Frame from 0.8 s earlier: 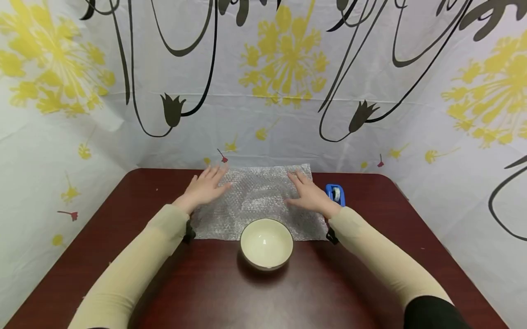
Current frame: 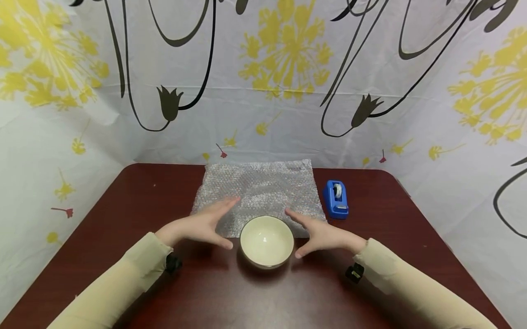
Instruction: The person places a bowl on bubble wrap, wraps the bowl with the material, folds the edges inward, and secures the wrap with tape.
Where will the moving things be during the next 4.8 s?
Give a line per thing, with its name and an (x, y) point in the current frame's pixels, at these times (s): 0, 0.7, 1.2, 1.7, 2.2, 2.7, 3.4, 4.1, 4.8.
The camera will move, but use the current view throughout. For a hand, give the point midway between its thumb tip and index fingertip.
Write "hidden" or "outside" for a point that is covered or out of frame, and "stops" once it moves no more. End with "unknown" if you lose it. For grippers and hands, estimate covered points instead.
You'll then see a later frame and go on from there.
cream ceramic bowl: (267, 242) (267, 242) (267, 242) (267, 242) (265, 240) (266, 234) (264, 228) (263, 225) (261, 215)
left hand: (241, 221) (253, 239) (257, 242) (256, 242) (256, 240) (256, 234) (253, 228) (253, 224) (251, 215)
right hand: (294, 231) (288, 240) (287, 239) (286, 240) (284, 238) (284, 232) (283, 227) (281, 224) (280, 214)

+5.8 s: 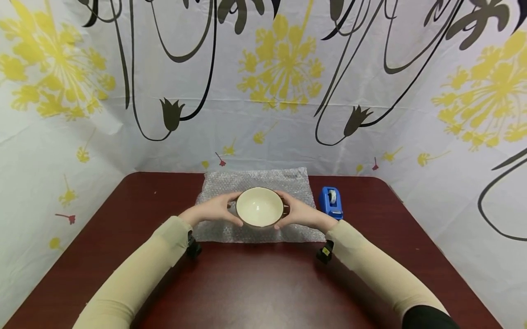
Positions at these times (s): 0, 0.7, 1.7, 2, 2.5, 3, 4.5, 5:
cream ceramic bowl: (259, 208) (260, 200) (260, 194) stops
right hand: (276, 208) (275, 200) (275, 194) (275, 194) (275, 194) (278, 192) (309, 170) (309, 168)

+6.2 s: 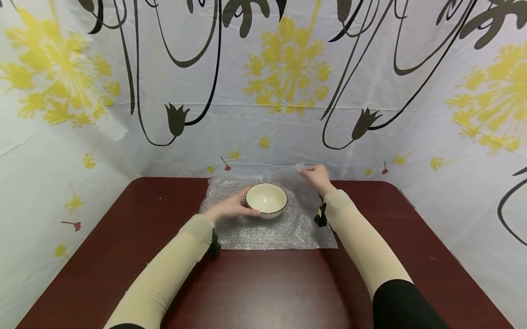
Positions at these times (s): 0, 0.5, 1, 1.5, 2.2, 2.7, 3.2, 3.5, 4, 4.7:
right hand: (305, 172) (300, 171) (284, 176) (273, 184) (263, 200) (264, 208) stops

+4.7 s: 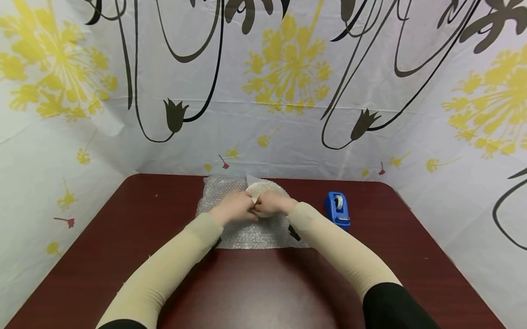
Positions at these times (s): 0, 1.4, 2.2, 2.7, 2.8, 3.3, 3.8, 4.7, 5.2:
right hand: (262, 210) (301, 208) (297, 209) (294, 199) (293, 197) (290, 197) (290, 193) stops

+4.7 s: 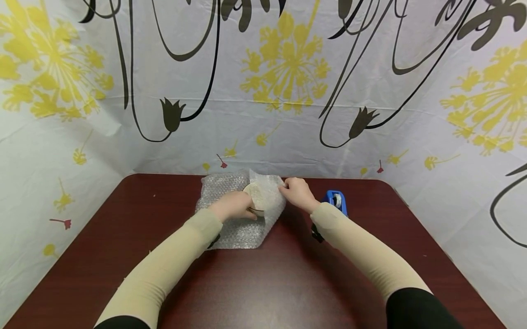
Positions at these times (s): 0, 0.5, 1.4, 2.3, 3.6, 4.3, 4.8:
left hand: (258, 219) (259, 219) (261, 217) (281, 200) (287, 212) (286, 215) (269, 220)
right hand: (289, 190) (290, 191) (291, 190) (288, 192) (278, 193) (277, 208) (273, 210)

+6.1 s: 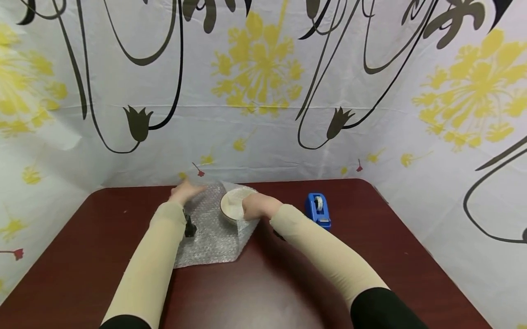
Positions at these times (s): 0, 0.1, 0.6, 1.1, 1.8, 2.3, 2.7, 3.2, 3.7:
left hand: (200, 180) (200, 181) (199, 182) (196, 177) (218, 186) (242, 198) (242, 200) (250, 207) (251, 209)
right hand: (255, 214) (255, 214) (254, 214) (254, 214) (254, 213) (254, 215) (244, 209) (251, 217) (250, 219)

